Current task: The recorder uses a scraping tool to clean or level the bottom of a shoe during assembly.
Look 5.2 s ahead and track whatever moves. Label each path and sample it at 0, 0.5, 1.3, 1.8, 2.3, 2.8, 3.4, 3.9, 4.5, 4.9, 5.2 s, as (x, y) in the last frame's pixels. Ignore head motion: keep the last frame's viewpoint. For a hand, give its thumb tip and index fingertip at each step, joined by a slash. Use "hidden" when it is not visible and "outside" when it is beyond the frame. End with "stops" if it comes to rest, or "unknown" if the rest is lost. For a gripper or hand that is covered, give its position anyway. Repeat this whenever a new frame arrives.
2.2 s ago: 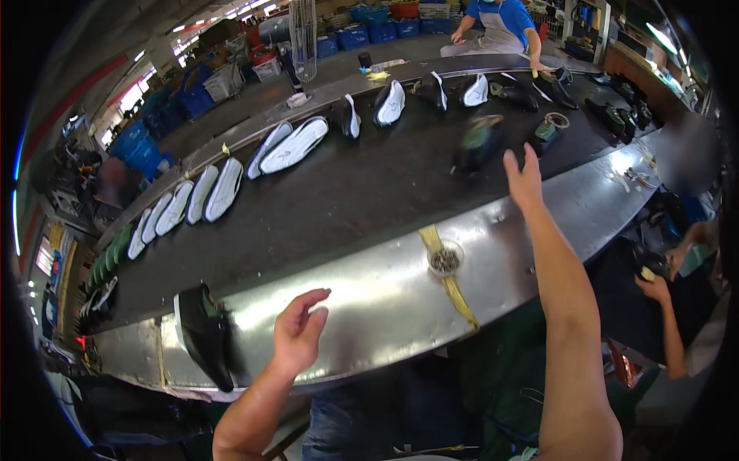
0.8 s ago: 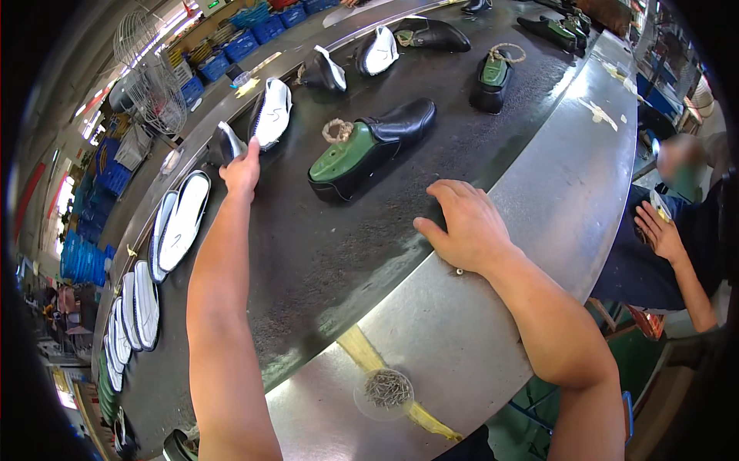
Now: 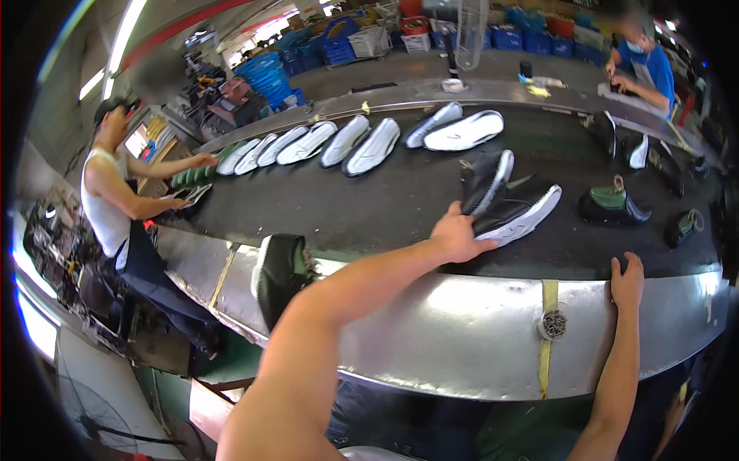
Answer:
black loafer on green last: (516, 218) (299, 196) (257, 302) outside outside outside outside outside outside outside outside
black loafer on green last: (487, 184) (290, 184) (242, 280) stops
metal lasting pliers: outside outside outside outside outside (404, 459) (409, 450) (412, 448) (412, 444) (420, 453) (424, 441)
left hand: (494, 242)/(467, 223) (268, 226)/(279, 234) (289, 372)/(285, 350) (347, 431)/(343, 396) (364, 439)/(371, 411) (367, 446)/(374, 419) (372, 439)/(383, 416) (372, 435)/(383, 413) (369, 435)/(384, 418) (389, 431)/(396, 414) (385, 441)/(393, 412)
right hand: (617, 263)/(627, 255) (554, 371)/(558, 360) (298, 316)/(310, 314) outside outside outside outside outside outside outside outside

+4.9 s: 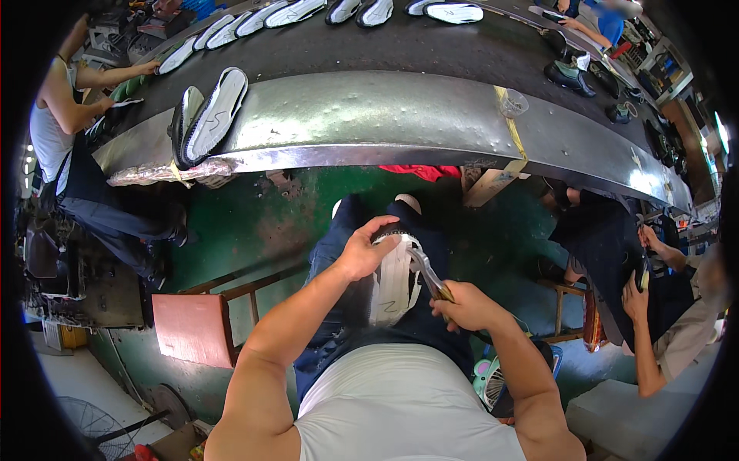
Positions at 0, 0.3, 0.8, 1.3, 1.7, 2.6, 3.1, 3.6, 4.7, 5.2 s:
black loafer on green last: (393, 277) (397, 280) (418, 289) (415, 276) (393, 275) (421, 283) (421, 280) (425, 278) (415, 268) (405, 288)
metal lasting pliers: (430, 277) (430, 262) (453, 229) (450, 239) (448, 280) (425, 302) (433, 292) (450, 269) (470, 296) (433, 306)
left hand: (399, 241)/(400, 222) (397, 257)/(395, 221) (407, 279)/(404, 251) (409, 284)/(392, 255) (378, 287)/(394, 275) (386, 295)/(393, 276) (396, 284)/(394, 263) (410, 294)/(425, 270) (419, 271)/(416, 229) (388, 300)/(385, 296)
right hand: (436, 298)/(440, 298) (433, 272)/(436, 280) (450, 251)/(446, 252) (430, 253)/(430, 264) (438, 307)/(442, 297) (444, 320)/(445, 308) (446, 309)/(450, 301) (443, 285)/(450, 281) (457, 316)/(458, 304) (445, 327)/(441, 308)

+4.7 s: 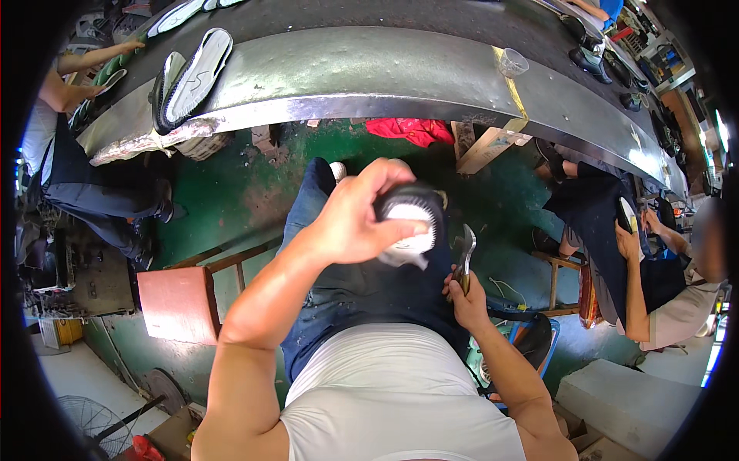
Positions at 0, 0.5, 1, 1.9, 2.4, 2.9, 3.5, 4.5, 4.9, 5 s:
black loafer on green last: (409, 224) (398, 251) (397, 253) (399, 248) (398, 252) (407, 247) (381, 152) (431, 113) (466, 11) (454, 16)
metal lasting pliers: (465, 260) (425, 272) (414, 271) (426, 263) (414, 238) (402, 281) (415, 296) stops
left hand: (413, 227)/(409, 181) (378, 264)/(375, 261) (378, 250)/(381, 236) (387, 252)/(395, 222) (393, 260)/(382, 223) (391, 286)/(376, 243) (344, 148)/(403, 148) (385, 137)/(414, 135) (376, 145)/(387, 141) (367, 144)/(378, 139)
right hand: (452, 283)/(452, 270) (441, 293)/(436, 272) (421, 288)/(428, 280) (428, 271)/(424, 278) (422, 251)/(431, 259) (414, 289)/(424, 289) (435, 290)/(443, 266) (457, 159)/(461, 109) (458, 24)/(487, 14) (451, 36)/(475, 21)

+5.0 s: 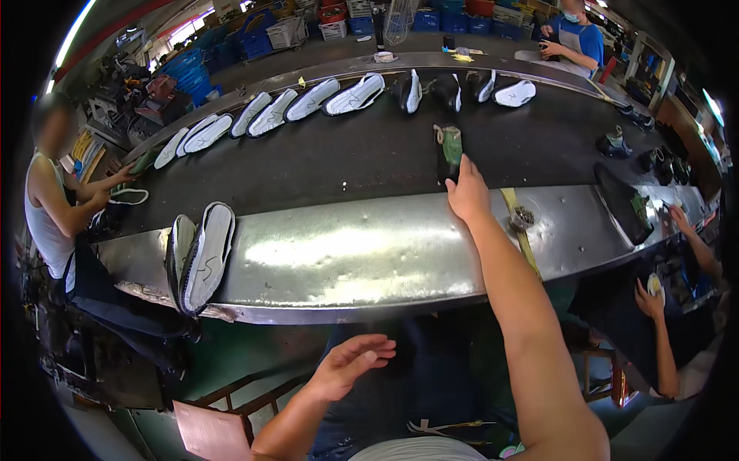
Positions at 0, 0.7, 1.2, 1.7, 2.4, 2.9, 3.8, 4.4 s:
black loafer on green last: (354, 95) (354, 95) (369, 94) (341, 132) (300, 255) (351, 387) (374, 418) (383, 413)
black loafer on green last: (313, 99) (313, 99) (336, 92) (312, 129) (255, 223) stops
metal lasting pliers: (439, 429) (439, 429) hidden hidden (427, 427) (438, 418) (421, 375) (437, 369)
left hand: (371, 351)/(384, 335) (317, 143)/(309, 144) (340, 100)/(324, 108) (317, 147)/(296, 155) (333, 222)/(311, 197) (342, 360)/(327, 307) (368, 392)/(367, 367) (374, 386)/(372, 362)
right hand: (449, 178)/(471, 152) (424, 180)/(432, 179) (422, 189)/(432, 188) (417, 184)/(426, 181) (434, 442)/(441, 427) (460, 451)/(450, 431) (410, 425)/(407, 421) (420, 432)/(421, 429)

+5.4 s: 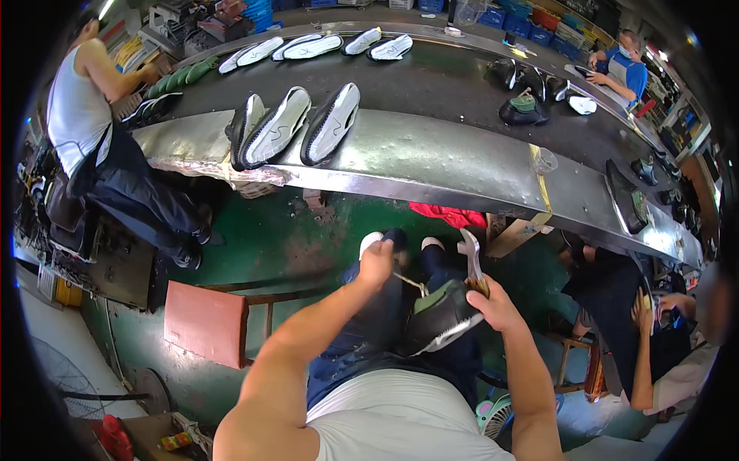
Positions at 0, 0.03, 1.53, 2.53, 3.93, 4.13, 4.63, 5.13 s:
black loafer on green last: (441, 318) (441, 317) (442, 311) (438, 306) (451, 284) (454, 284) (430, 313) (428, 314)
metal lasting pliers: (473, 265) (475, 262) (448, 329) (474, 310) (483, 330) (482, 330) (455, 330) (442, 331)
left hand: (406, 253)/(401, 253) (404, 247)/(401, 251) (422, 339)/(410, 300) (427, 314)/(438, 291) (421, 305)/(440, 258) (463, 283)/(464, 247) (416, 322)/(416, 306) (417, 310)/(416, 296)
right hand: (466, 291)/(466, 283) (466, 289)/(467, 283) (462, 347)/(461, 328) (475, 329)/(479, 326) (471, 346)/(468, 342) (473, 349)/(474, 342) (463, 350)/(462, 330) (444, 348)/(449, 344)

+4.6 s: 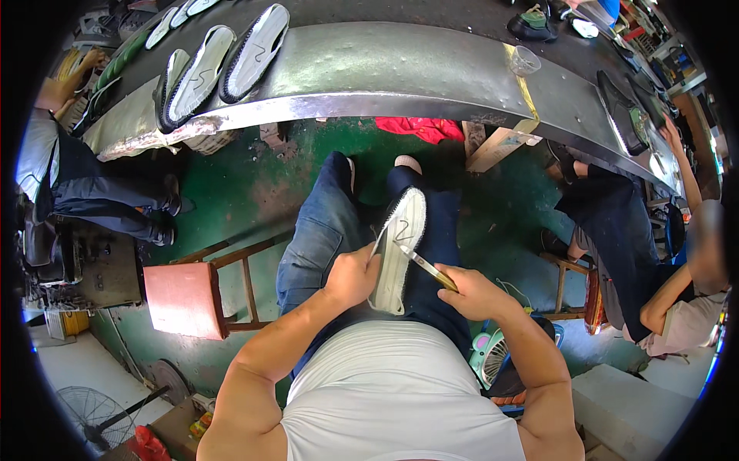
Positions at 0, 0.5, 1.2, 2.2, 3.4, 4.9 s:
black loafer on green last: (397, 249) (397, 248) (401, 247) (398, 251) outside outside
black loafer on green last: (254, 53) (254, 53) (254, 53) (254, 53) (254, 53) (368, 251)
metal lasting pliers: (428, 267) (414, 268) (419, 260) (418, 237) (438, 249) (400, 250)
left hand: (382, 261)/(380, 242) (383, 247)/(382, 229) (392, 248)/(395, 217) (390, 281)/(374, 241) (357, 5)/outside (362, 220)/(362, 188)
right hand: (441, 291)/(437, 266) (419, 289)/(425, 282) (422, 282)/(416, 284) (428, 257)/(432, 264) (447, 253)/(432, 266) (401, 278)/(391, 276)

